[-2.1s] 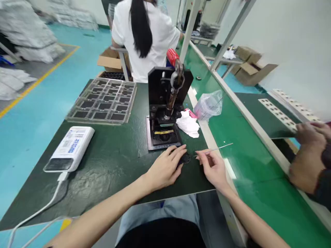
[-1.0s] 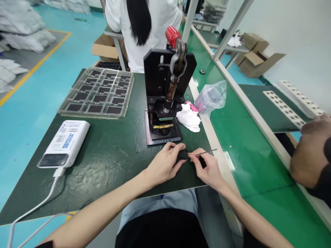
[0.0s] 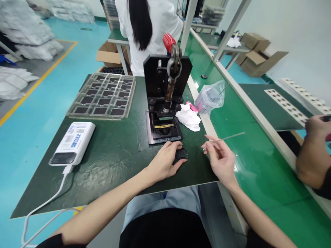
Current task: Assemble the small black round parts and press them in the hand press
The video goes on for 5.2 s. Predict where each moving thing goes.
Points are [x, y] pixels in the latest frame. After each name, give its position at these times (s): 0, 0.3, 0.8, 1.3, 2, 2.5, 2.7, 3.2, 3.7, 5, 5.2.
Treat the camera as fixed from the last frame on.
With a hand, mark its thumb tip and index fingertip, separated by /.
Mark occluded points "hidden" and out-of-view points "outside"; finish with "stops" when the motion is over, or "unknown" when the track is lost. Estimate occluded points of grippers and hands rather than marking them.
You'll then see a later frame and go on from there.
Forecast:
small black round part: [182, 154] [180, 155] [182, 155] [182, 155] [182, 155] [183, 156] [183, 156] [182, 155] [181, 160] [161, 134] [161, 134]
thin metal tool: [223, 139] [203, 145] [210, 150] [204, 149] [200, 149] [201, 150] [198, 149] [229, 138] [215, 149] [205, 41] [197, 35]
red-handled press lever: [170, 43] [170, 43] [170, 43] [170, 43] [170, 43] [170, 43] [170, 43] [170, 43] [170, 43] [170, 43] [162, 46]
left hand: [204, 160]/[202, 147] [206, 161]/[201, 147] [206, 162]/[201, 147] [206, 162]/[202, 147] [206, 162]/[202, 147] [206, 162]/[202, 148] [206, 161]/[203, 148] [205, 161]/[201, 151] [199, 167]/[203, 148] [186, 136]/[184, 125] [185, 136]/[182, 125]
right hand: [226, 143]/[224, 138] [218, 151]/[215, 145] [234, 146]/[228, 149] [223, 145]/[219, 148] [210, 149]/[206, 151] [209, 149]/[206, 153] [208, 149]/[205, 153] [228, 138]/[223, 143] [226, 140]/[219, 138] outside/[203, 46] [230, 2]/[207, 57]

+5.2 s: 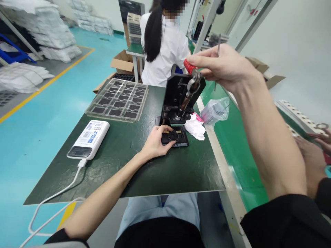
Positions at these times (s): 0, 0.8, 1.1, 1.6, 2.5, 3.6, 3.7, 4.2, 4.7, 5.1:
small black round part: [171, 136] [173, 137] [173, 137] [173, 137] [178, 122] [257, 127] [264, 129] hidden hidden hidden
small black round part: [253, 119] [253, 119] [253, 119] [253, 119] [253, 119] [253, 119] [253, 119] [253, 119] [241, 132] [187, 151]
thin metal tool: [217, 61] [210, 139] hidden hidden hidden [260, 126] [262, 128] [251, 133] [232, 133] [192, 155]
red-handled press lever: [190, 66] [196, 112] [220, 76] [194, 63] stops
left hand: [192, 141]/[191, 131] [191, 143]/[178, 138] [190, 143]/[177, 138] [191, 143]/[185, 144] [195, 155]/[194, 159] [194, 167]/[195, 172] [195, 165]/[196, 170] [194, 165]/[196, 171] [197, 166]/[198, 169] [202, 161]/[206, 149]
right hand: [246, 44]/[222, 76] [213, 119]/[215, 121] [228, 87]/[225, 72] [215, 118]/[218, 130] [182, 133]/[191, 132] [275, 136]/[283, 140] [281, 139]/[289, 143] [270, 138]/[270, 140] [249, 137]/[250, 138] [206, 162]/[207, 153]

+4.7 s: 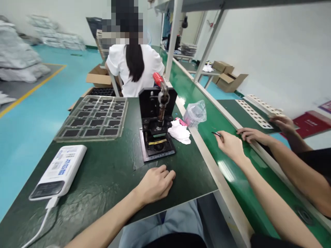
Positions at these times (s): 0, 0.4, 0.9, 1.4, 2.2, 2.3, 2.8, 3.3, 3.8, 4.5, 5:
small black round part: [219, 136] [165, 172] [170, 179] [166, 176] [174, 176] [174, 175] [176, 174] stops
thin metal tool: [217, 134] [181, 167] [180, 143] [173, 144] [194, 142] [197, 156] [190, 169] [193, 172] [193, 165] stops
left hand: [189, 176]/[190, 180] [192, 170]/[194, 157] [189, 176]/[196, 172] [196, 177]/[195, 167] [198, 183]/[198, 169] [198, 183]/[198, 167] [199, 185]/[195, 169] [200, 184]/[196, 168] [200, 184]/[193, 164] stops
right hand: [233, 136]/[234, 136] [196, 171]/[196, 161] [200, 139]/[194, 142] [191, 140]/[185, 143] [198, 146]/[198, 149] [202, 158]/[203, 162] [201, 169]/[200, 174] [200, 171]/[199, 175] [201, 167]/[201, 172] [212, 165]/[205, 159] [210, 167]/[201, 163]

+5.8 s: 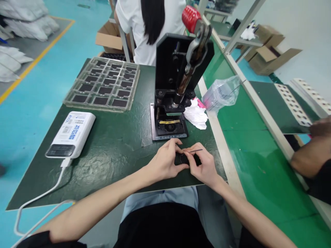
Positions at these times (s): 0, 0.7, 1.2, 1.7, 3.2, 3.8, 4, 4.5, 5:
small black round part: [182, 158] [181, 155] [165, 126] [165, 125] [167, 127] [172, 129] [169, 126] [231, 117] [280, 112]
thin metal tool: [193, 151] [208, 146] [206, 155] [211, 157] hidden hidden hidden [229, 117] [277, 111]
red-handled press lever: [192, 19] [192, 19] [192, 19] [192, 19] outside [187, 15] stops
left hand: [205, 166]/[201, 147] [202, 164]/[205, 144] [190, 132]/[184, 120] [190, 132]/[182, 119] [191, 134]/[173, 120] [188, 136]/[181, 130] [186, 135]/[179, 129] [190, 137]/[188, 135] [193, 146]/[195, 147]
right hand: [207, 152]/[205, 158] [218, 144]/[212, 139] [223, 151]/[209, 148] [229, 151]/[214, 145] outside/[226, 30] [187, 126]/[199, 125] [183, 126]/[197, 124] [242, 127]/[253, 127] [302, 111]/[296, 119]

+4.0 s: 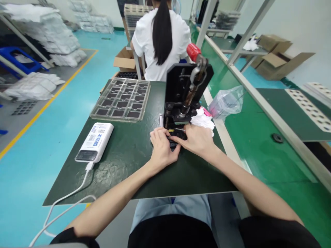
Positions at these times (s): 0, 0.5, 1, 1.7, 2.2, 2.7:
small black round part: [179, 134] [238, 125] [290, 119] [295, 119] stops
thin metal tool: hidden [236, 124] [288, 118] [211, 184] [255, 162] [244, 159]
left hand: [195, 142]/[188, 136] [199, 144]/[196, 142] [202, 153]/[204, 154] [202, 158]/[204, 159] stops
right hand: [191, 134]/[204, 131] [251, 134]/[263, 134] [315, 117]/[310, 125] [226, 181]/[216, 175] [279, 157]/[263, 156] [247, 154]/[256, 149]

